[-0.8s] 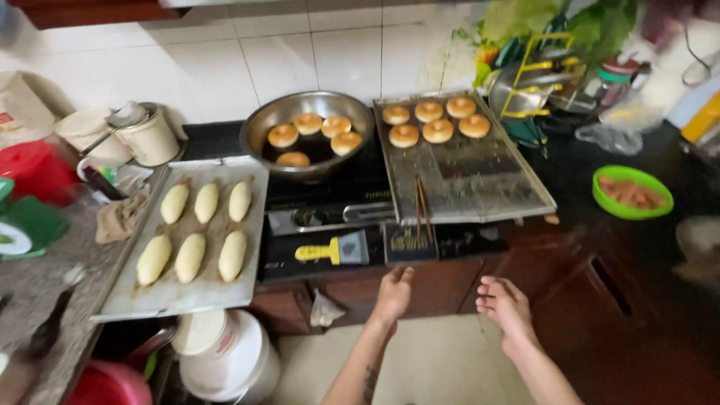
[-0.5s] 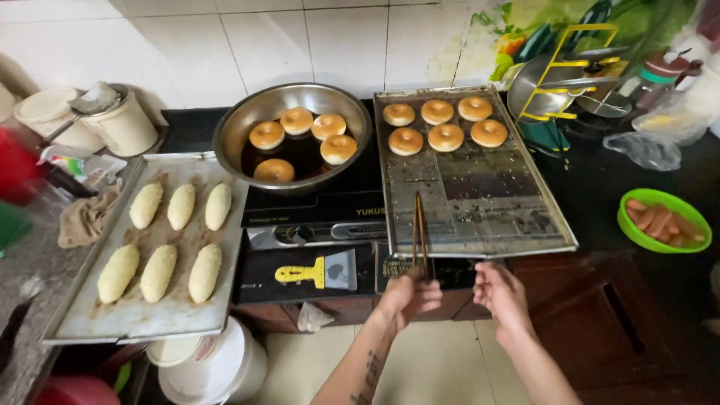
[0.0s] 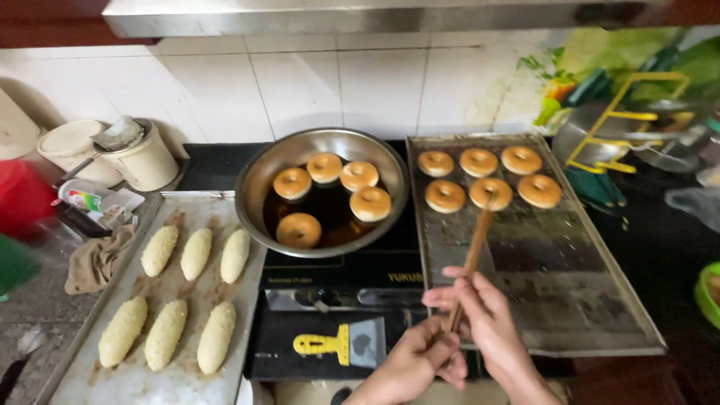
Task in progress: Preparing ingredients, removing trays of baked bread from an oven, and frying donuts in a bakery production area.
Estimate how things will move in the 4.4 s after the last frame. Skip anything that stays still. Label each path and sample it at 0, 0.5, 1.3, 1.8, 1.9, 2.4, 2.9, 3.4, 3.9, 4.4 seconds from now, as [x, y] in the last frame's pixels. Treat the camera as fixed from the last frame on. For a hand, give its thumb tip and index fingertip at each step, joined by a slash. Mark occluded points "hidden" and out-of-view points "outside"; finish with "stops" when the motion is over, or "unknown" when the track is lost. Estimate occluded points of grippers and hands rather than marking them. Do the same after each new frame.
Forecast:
wooden chopstick: [470, 264] [278, 152] [284, 184] [282, 191] [286, 193] [279, 196] [266, 185] [258, 169] stops
wooden chopstick: [476, 264] [391, 166] [354, 163] [353, 173] [353, 174] [356, 178] [370, 174] [371, 159] [376, 161] [374, 166]
golden fried ring donut: [292, 182] [292, 182] [292, 182] [287, 193] [288, 194] [293, 196] [296, 172] [291, 153] stops
golden fried ring donut: [324, 166] [324, 166] [324, 166] [323, 174] [323, 177] [323, 182] [322, 172] [323, 149] [326, 152] [325, 159]
left hand: [455, 336]/[457, 344] [227, 165]/[243, 167] [249, 167]/[249, 171] [247, 165]/[250, 171] [254, 168]/[254, 171] [241, 180]/[246, 185] [226, 175]/[237, 175] [212, 162]/[224, 158] stops
right hand: [459, 280]/[444, 273] [398, 167]/[400, 169] [352, 145]/[360, 155] [347, 149]/[356, 158] [346, 151]/[356, 159] [343, 157]/[352, 165] [369, 161]/[371, 173] [371, 149]/[369, 160] [375, 151]/[373, 164] [373, 154]/[372, 166]

